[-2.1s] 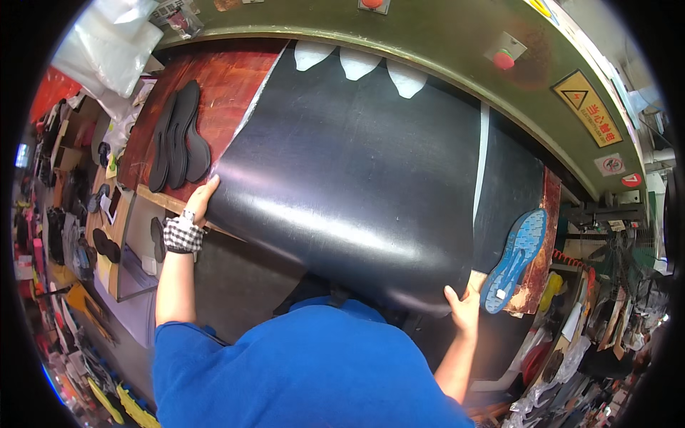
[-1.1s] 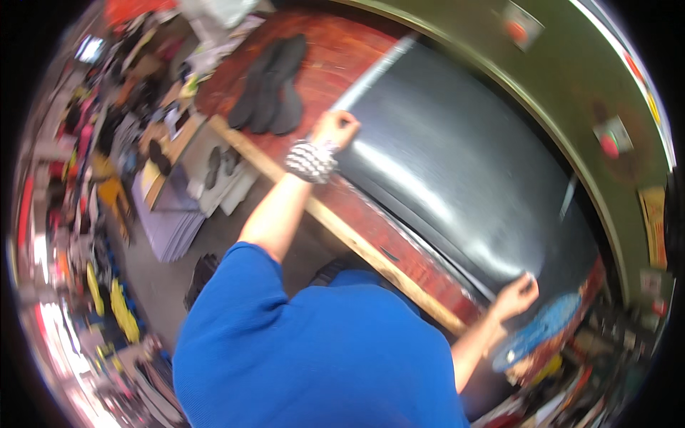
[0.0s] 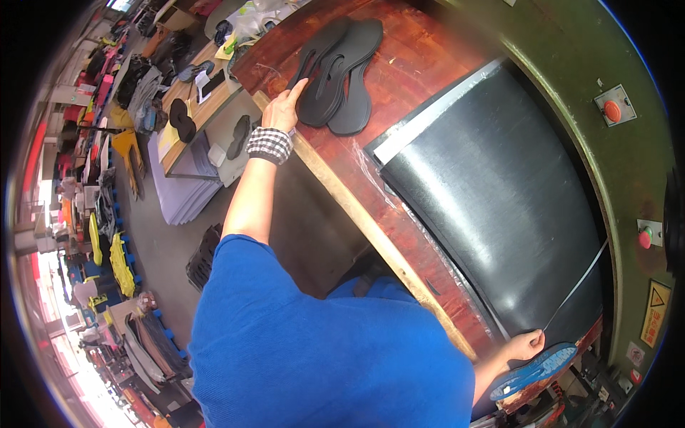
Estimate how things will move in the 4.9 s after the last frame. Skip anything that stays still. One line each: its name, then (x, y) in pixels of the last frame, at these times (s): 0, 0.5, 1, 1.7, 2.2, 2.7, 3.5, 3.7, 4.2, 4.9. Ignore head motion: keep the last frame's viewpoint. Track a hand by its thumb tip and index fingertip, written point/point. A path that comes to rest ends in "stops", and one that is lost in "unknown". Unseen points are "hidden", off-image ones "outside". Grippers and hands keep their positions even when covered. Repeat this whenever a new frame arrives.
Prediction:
stack of black rubber soles: (337, 75) (336, 75) (336, 72) (344, 70) (349, 68) (349, 65) (347, 67) (347, 67) stops
left hand: (294, 106)/(302, 88) (328, 111)/(317, 96) (322, 109)/(324, 93) (352, 122)/(341, 103) (338, 117)/(356, 97) (358, 117)/(349, 112) (346, 124)/(344, 101) (350, 127)/(349, 102) (352, 120)/(352, 103) (349, 120)/(364, 100)

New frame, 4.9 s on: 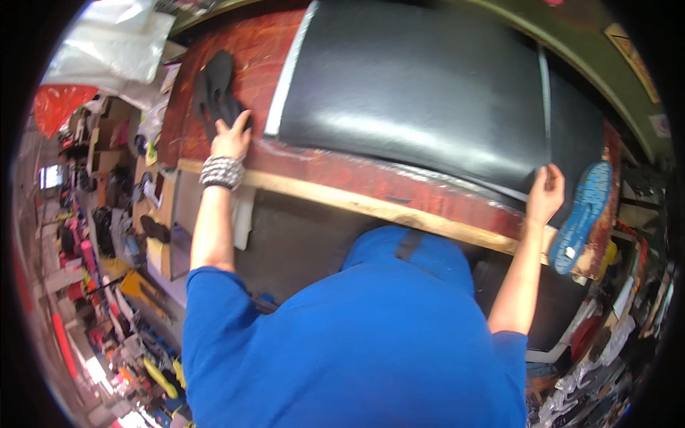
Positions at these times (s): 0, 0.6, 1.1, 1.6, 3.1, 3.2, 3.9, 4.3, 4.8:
large black rubber sheet: (420, 91) (417, 84) (393, 82) (381, 64) stops
blue sole-shaped cutting die: (582, 217) (583, 212) (537, 130) (354, 46) (373, 8) (373, 8) (357, 53) (414, 59) (417, 65)
red wooden sliding table board: (369, 187) (369, 187) (369, 187) (369, 187) (395, 54) (396, 59) (323, 159) stops
left hand: (249, 131)/(247, 109) (298, 113)/(278, 104) (304, 95)/(293, 92) (318, 103)/(306, 93) (347, 44)/(341, 51) (345, 53)/(340, 61) (320, 85)/(318, 68) (319, 109)/(317, 91) (317, 99)/(317, 82)
right hand: (543, 169)/(550, 166) (554, 239)/(586, 223) (536, 216)/(561, 164) (338, 110)/(348, 64) (471, 79)/(481, 70) (471, 90)/(476, 85) (331, 111)/(335, 59) (418, 96)/(447, 62) (395, 132)/(407, 74)

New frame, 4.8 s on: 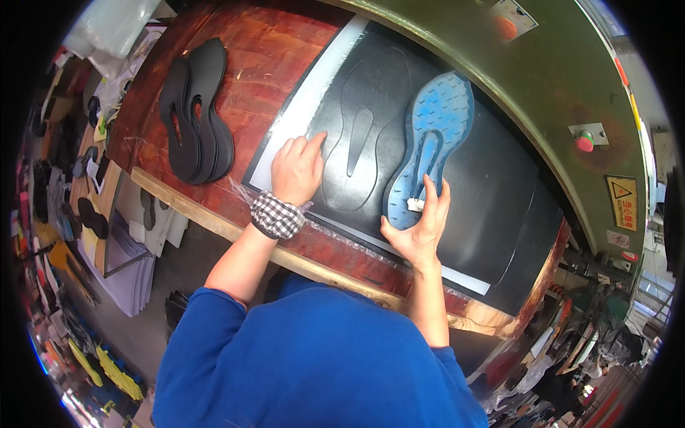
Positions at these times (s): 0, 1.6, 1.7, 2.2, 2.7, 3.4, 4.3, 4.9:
blue sole-shaped cutting die: (430, 148) (433, 140) (437, 140) (450, 106) (450, 106) (450, 106) (473, 199) (467, 183)
red wooden sliding table board: (326, 255) (326, 255) (326, 255) (379, 180) (416, 131) (402, 172) (354, 281) (354, 281)
small black rubber offcut strips: hidden (278, 153) (286, 156) (322, 170) (344, 104) (331, 157) (336, 152) (341, 149)
left hand: (318, 151)/(324, 133) (286, 155)/(283, 145) (284, 192)/(281, 183) (327, 156)/(323, 156) (348, 99)/(349, 95) (337, 150)/(329, 150) (380, 194)/(398, 169) (312, 153)/(332, 135)
right hand: (390, 218)/(429, 174) (395, 206)/(426, 174) (405, 207)/(438, 174) (506, 133)/(543, 138) (552, 125)/(587, 159) (446, 210)/(451, 205) (474, 275)/(485, 223) (428, 240)/(478, 211)

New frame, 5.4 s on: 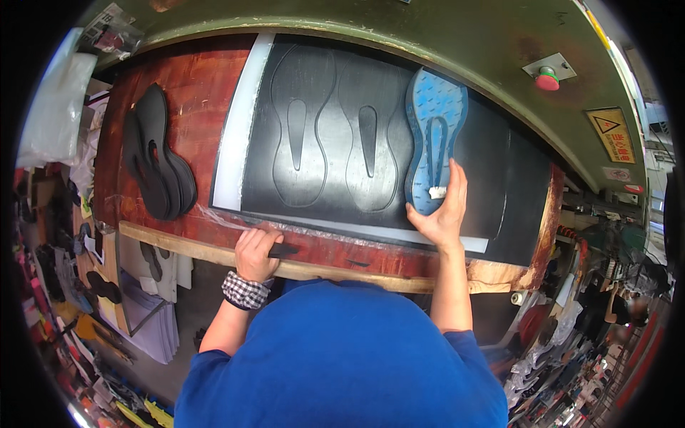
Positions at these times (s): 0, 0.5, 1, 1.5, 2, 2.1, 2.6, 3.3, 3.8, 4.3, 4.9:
large black rubber sheet: (375, 139) (375, 139) (375, 139) (375, 139) (375, 139) (375, 139) (354, 137) (348, 133) stops
blue sole-shaped cutting die: (435, 139) (442, 94) (442, 94) (442, 94) (434, 133) (432, 142) (475, 197) (478, 184) (469, 163) (471, 125) (470, 110)
red wooden sliding table board: (332, 255) (366, 162) (373, 134) (368, 161) (340, 271) (340, 271) (340, 271) (340, 271) (340, 271) (348, 195) (375, 128)
small black rubber offcut strips: (284, 250) (289, 148) (283, 114) (280, 154) (395, 178) (402, 187) (388, 197) (306, 129) (305, 198) (316, 190) (322, 108)
left hand: (279, 238)/(279, 236) (287, 138)/(287, 133) (285, 109)/(287, 101) (286, 142)/(277, 150) (372, 169)/(385, 154) (382, 174)/(397, 155) (359, 192)/(381, 171) (313, 138)/(325, 126) (309, 195)/(311, 186) (306, 190)/(311, 177) (316, 110)/(318, 99)
right hand: (415, 203)/(453, 160) (522, 64)/(569, 86) (484, 113)/(520, 116) (424, 190)/(428, 185) (408, 190)/(441, 150) (404, 208)/(435, 171) (477, 260)/(476, 217) (442, 237)/(491, 207) (433, 222)/(483, 194) (450, 145)/(497, 135) (502, 76)/(553, 97)

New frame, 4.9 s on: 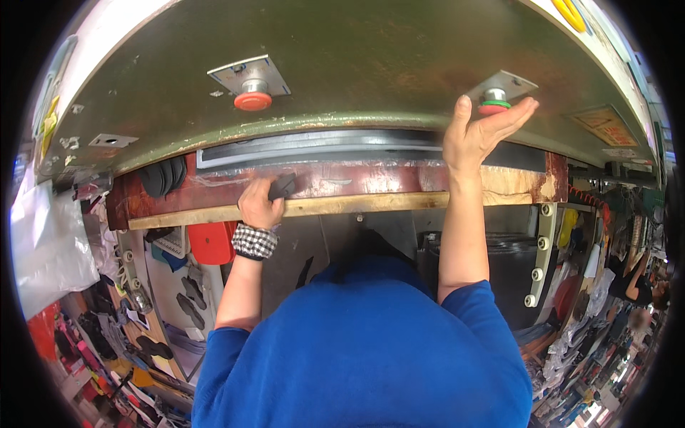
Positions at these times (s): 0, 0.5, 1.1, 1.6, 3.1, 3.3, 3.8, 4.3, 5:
large black rubber sheet: (337, 144) (337, 144) (340, 204) (346, 222) (336, 303) (336, 303) (354, 277) (355, 273) (380, 240)
blue sole-shaped cutting die: (430, 143) (427, 128) (436, 171) (435, 208) (521, 245) (523, 239) (517, 259) stops
red wooden sliding table board: (342, 182) (349, 188) (484, 345) stops
small black rubber offcut strips: (283, 186) (286, 188) (226, 245) (220, 258) (373, 243) (380, 299) (394, 393) outside hidden
black slotted rubber sole pieces: hidden hidden hidden hidden hidden hidden (427, 299) (427, 299) (434, 287)
left hand: (278, 190)/(275, 179) (283, 191)/(275, 190) (226, 253)/(217, 239) (230, 258)/(217, 266) (393, 263)/(368, 239) (391, 304)/(384, 296) outside outside (407, 308)/(395, 289)
right hand: (454, 99)/(526, 104) (407, 206)/(413, 196) (413, 224)/(446, 187) (413, 264)/(446, 238) (507, 275)/(528, 251) (507, 263)/(524, 249) (455, 296)/(461, 281) (467, 321)/(453, 297) (469, 316)/(482, 299)

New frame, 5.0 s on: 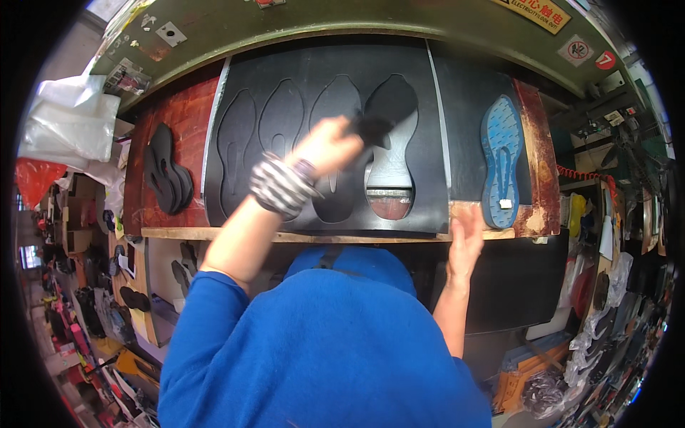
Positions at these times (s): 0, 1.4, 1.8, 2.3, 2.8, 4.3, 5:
small black rubber offcut strips: hidden hidden hidden hidden hidden (207, 185) (247, 165)
black slotted rubber sole pieces: (383, 118) (278, 156) (304, 167) (293, 163) (293, 150) (206, 150) (277, 147)
left hand: (359, 146)/(352, 141) (233, 156)/(253, 119) (260, 167)/(286, 146) (269, 157)/(293, 151) (277, 140)/(289, 131) (190, 125)/(200, 119) (269, 204)/(290, 179)
right hand: (457, 220)/(469, 204) (298, 188)/(345, 125) (291, 198)/(335, 156) (289, 224)/(313, 165) (308, 183)/(344, 171) (348, 252)/(349, 249) (323, 174)/(320, 203)

